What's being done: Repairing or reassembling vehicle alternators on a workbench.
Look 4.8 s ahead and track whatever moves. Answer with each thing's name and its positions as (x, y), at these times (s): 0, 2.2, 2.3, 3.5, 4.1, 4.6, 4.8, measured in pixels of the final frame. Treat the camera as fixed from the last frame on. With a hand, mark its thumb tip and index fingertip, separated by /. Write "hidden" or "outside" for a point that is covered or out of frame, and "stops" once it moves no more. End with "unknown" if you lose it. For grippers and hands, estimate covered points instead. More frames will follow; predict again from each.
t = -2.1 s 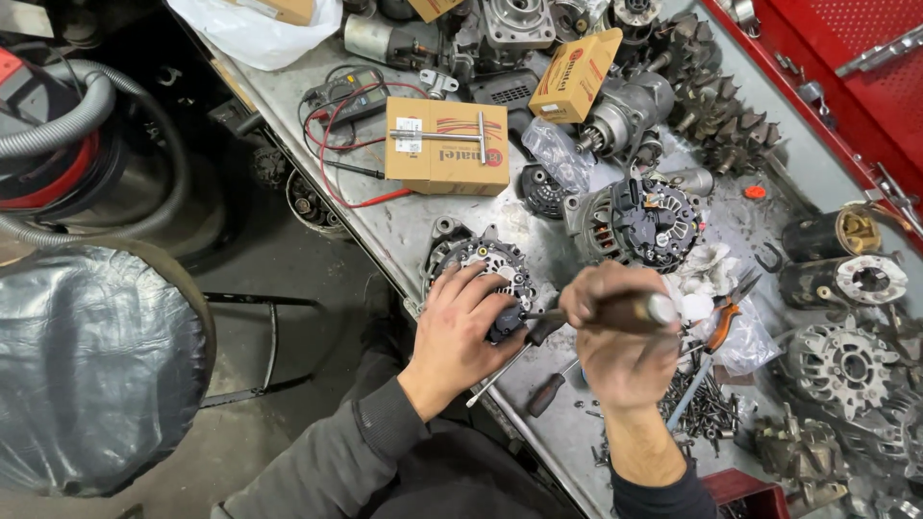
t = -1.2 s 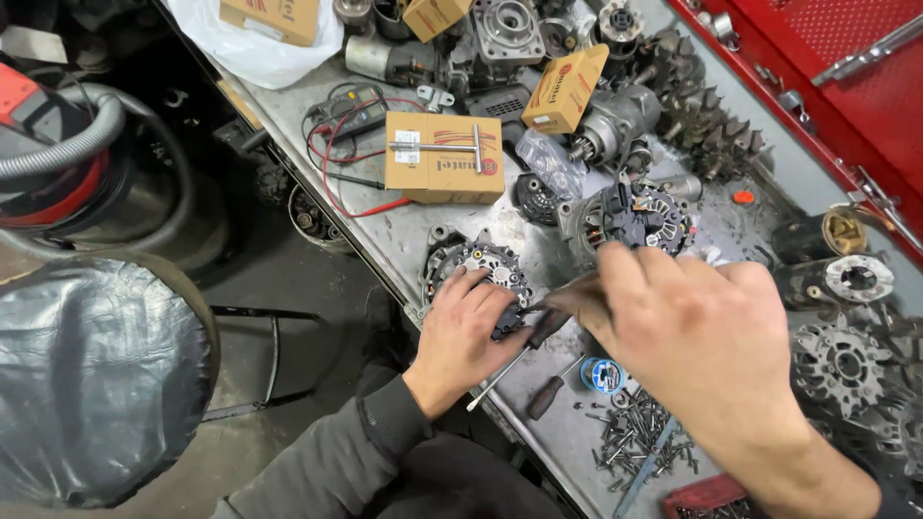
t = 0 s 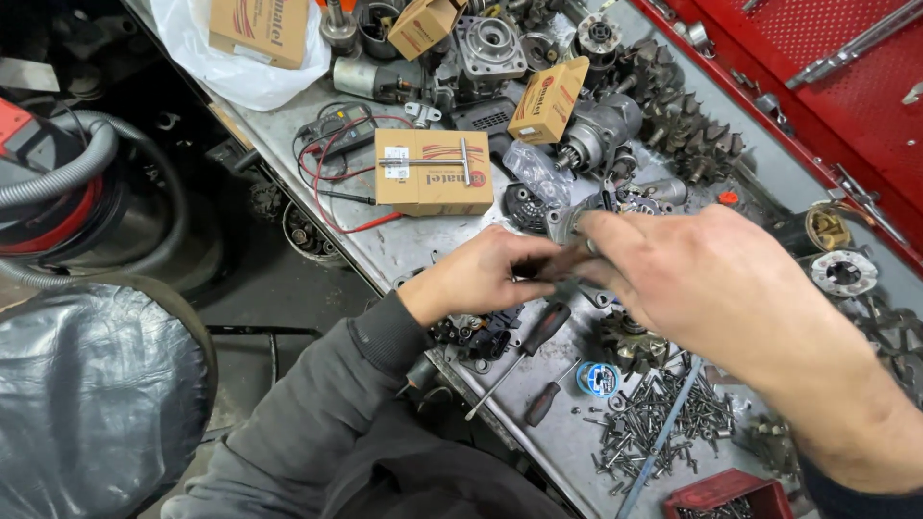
amber-handled screwdriver with metal cap: (562, 262) (549, 238) (572, 232) (547, 266) (526, 277) (553, 271) (578, 256)
left hand: (554, 299)/(564, 263) (576, 268)/(597, 230) (595, 269)/(589, 242) (543, 292)/(556, 267) (544, 300)/(547, 271) (532, 292)/(542, 269) (531, 297)/(542, 264)

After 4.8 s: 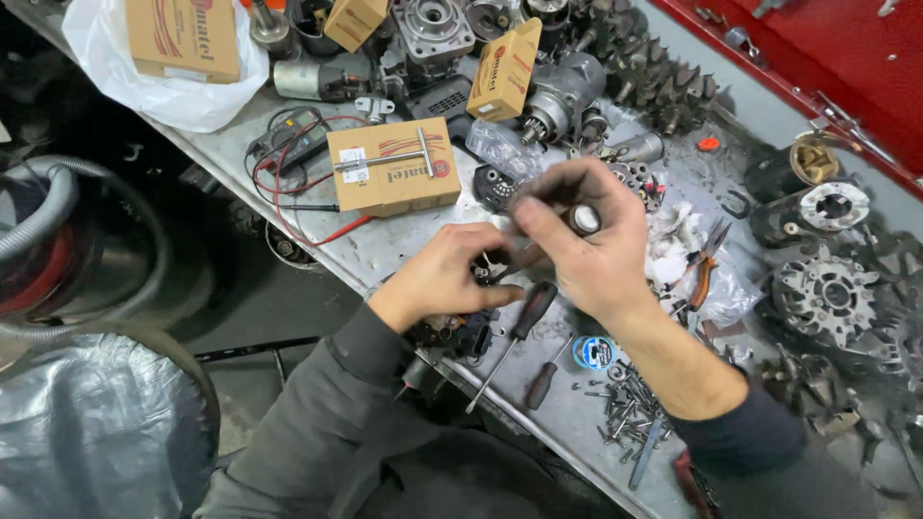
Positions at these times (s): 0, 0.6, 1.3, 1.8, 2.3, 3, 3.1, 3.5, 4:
amber-handled screwdriver with metal cap: (542, 247) (700, 365) (616, 465) (574, 405) (592, 415) (606, 515) outside outside (644, 496)
small dark-handled screwdriver: (544, 382) (544, 382) (544, 382) (544, 382) (544, 382) (544, 382) (544, 382) (574, 405) (568, 398)
left hand: (509, 290)/(515, 253) (491, 286)/(493, 268) (492, 286)/(497, 281) (492, 290)/(488, 274) (590, 376)/(594, 369) (547, 402)/(542, 393) (543, 397)/(539, 382) (596, 479)/(613, 458) (614, 473)/(636, 463)
right hand: (532, 206)/(546, 186) (796, 331)/(790, 346) (528, 381)/(564, 397) (551, 400)/(562, 404) (563, 412)/(585, 417) (587, 499)/(597, 510) (582, 514)/outside (633, 497)/(641, 491) (639, 475)/(644, 477)

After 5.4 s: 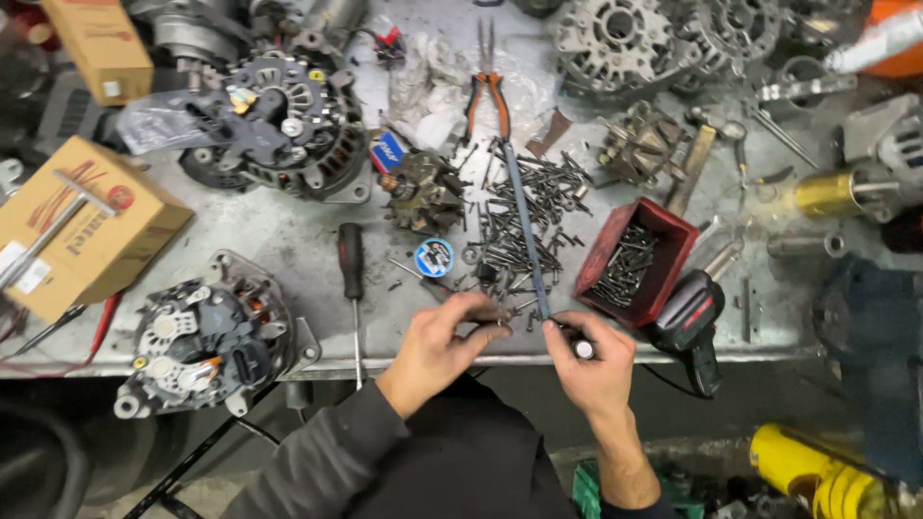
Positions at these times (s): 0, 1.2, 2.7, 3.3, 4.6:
amber-handled screwdriver with metal cap: (577, 343) (543, 344) (501, 379) (495, 384) (459, 371)
left hand: (503, 333)/(493, 306) (453, 333)/(462, 319) (481, 411)/(483, 380) (472, 418)/(474, 384) (434, 397)/(441, 361)
right hand: (551, 324)/(560, 318) (533, 340)/(539, 322) (576, 321)/(608, 298) (575, 310)/(603, 265) (620, 276)/(618, 275)

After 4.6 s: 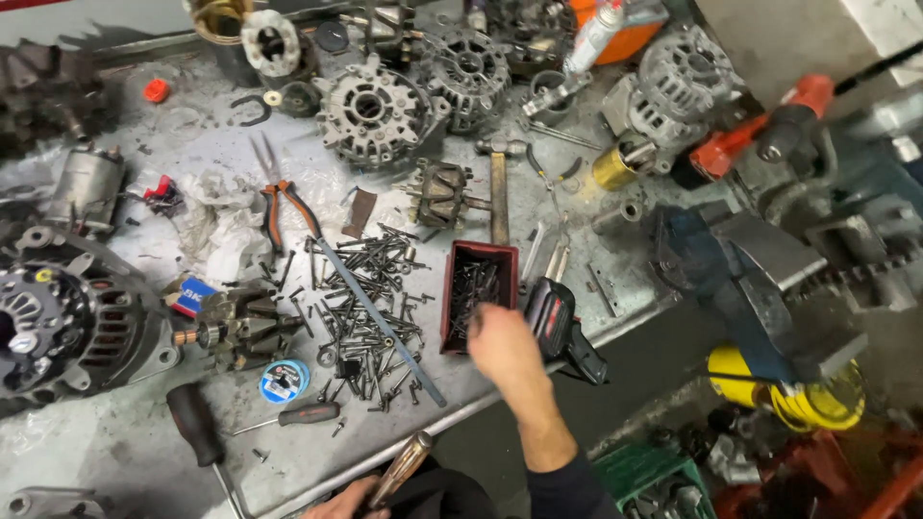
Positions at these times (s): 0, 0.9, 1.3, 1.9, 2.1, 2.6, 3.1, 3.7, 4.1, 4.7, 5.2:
amber-handled screwdriver with metal cap: (399, 470) (393, 459) (396, 462) (339, 430) (326, 436) (331, 447) (294, 466) (300, 464) (302, 463) (306, 465) (347, 444)
left hand: (384, 512)/(378, 470) (382, 506)/(373, 462) (381, 503)/(373, 467) (399, 457)/(382, 437) (388, 458)/(369, 458) (389, 470)/(359, 477) (346, 482)/(322, 493) (349, 483)/(329, 491) (350, 483)/(331, 491) (352, 486)/(337, 497) (396, 469)/(388, 441)
right hand: (477, 320)/(479, 318) (491, 308)/(494, 301) (491, 345)/(484, 341) (419, 422)/(413, 424) (402, 442)/(390, 436) (422, 439)/(421, 433) (473, 329)/(486, 317) (481, 294)/(480, 288) (478, 280)/(475, 277) (475, 287)/(479, 277) (454, 414)/(452, 413)

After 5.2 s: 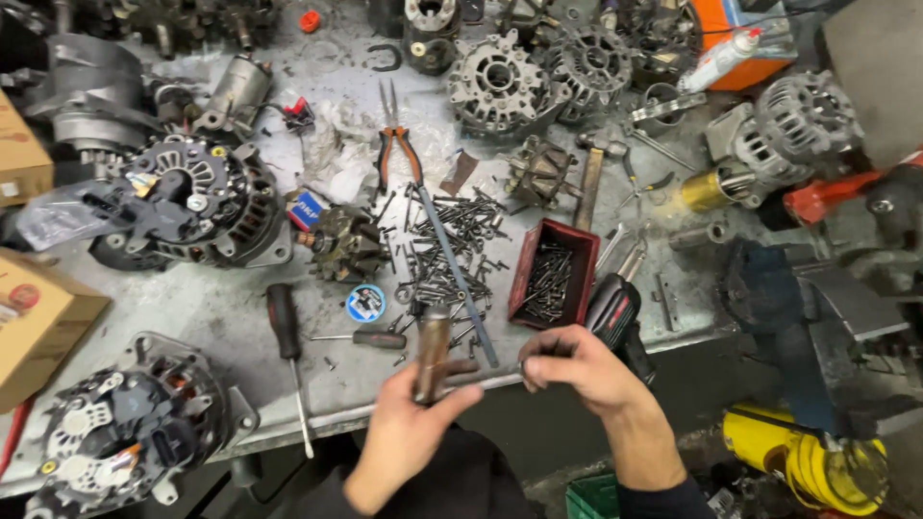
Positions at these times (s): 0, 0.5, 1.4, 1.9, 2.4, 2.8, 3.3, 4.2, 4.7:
amber-handled screwdriver with metal cap: (430, 360) (420, 358) (361, 380) (359, 379) (352, 392) (348, 399) (173, 496) outside outside
small metal bolt: (522, 369) (499, 393) (455, 425) (454, 424) (449, 427) (411, 422) (254, 505) hidden hidden
left hand: (473, 394)/(465, 369) (487, 397)/(446, 394) (446, 427)/(396, 421) (445, 425)/(393, 420) (438, 426)/(390, 425) (398, 425)/(356, 438) (238, 505)/outside outside outside
right hand: (531, 361)/(525, 361) (520, 405)/(511, 395) (528, 252)/(534, 245) (551, 264)/(561, 250) (538, 274)/(530, 265) (447, 347)/(441, 340) (240, 360)/(232, 350) (168, 331)/(172, 315) (213, 336)/(217, 323)

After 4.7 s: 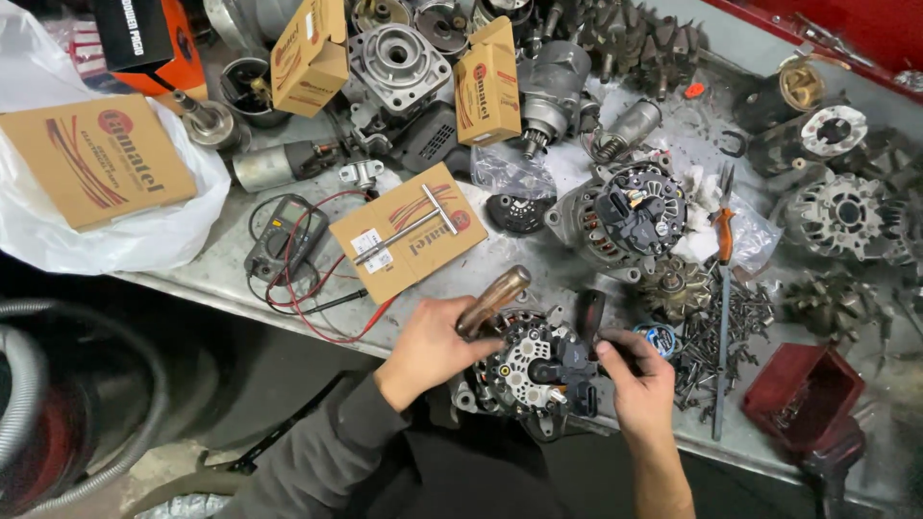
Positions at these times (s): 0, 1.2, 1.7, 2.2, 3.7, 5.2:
amber-handled screwdriver with metal cap: (490, 304) (557, 293) (551, 290) (550, 288) (504, 260) (506, 260)
left hand: (497, 344)/(479, 324) (547, 328)/(540, 313) (543, 324)/(535, 309) (540, 324)/(531, 310) (517, 296)/(510, 294) (519, 297)/(511, 295)
right hand: (603, 347)/(602, 336) (571, 338)/(573, 328) (553, 343)/(554, 332) (546, 340)/(557, 328) (539, 337)/(549, 335) (537, 342)/(553, 328)

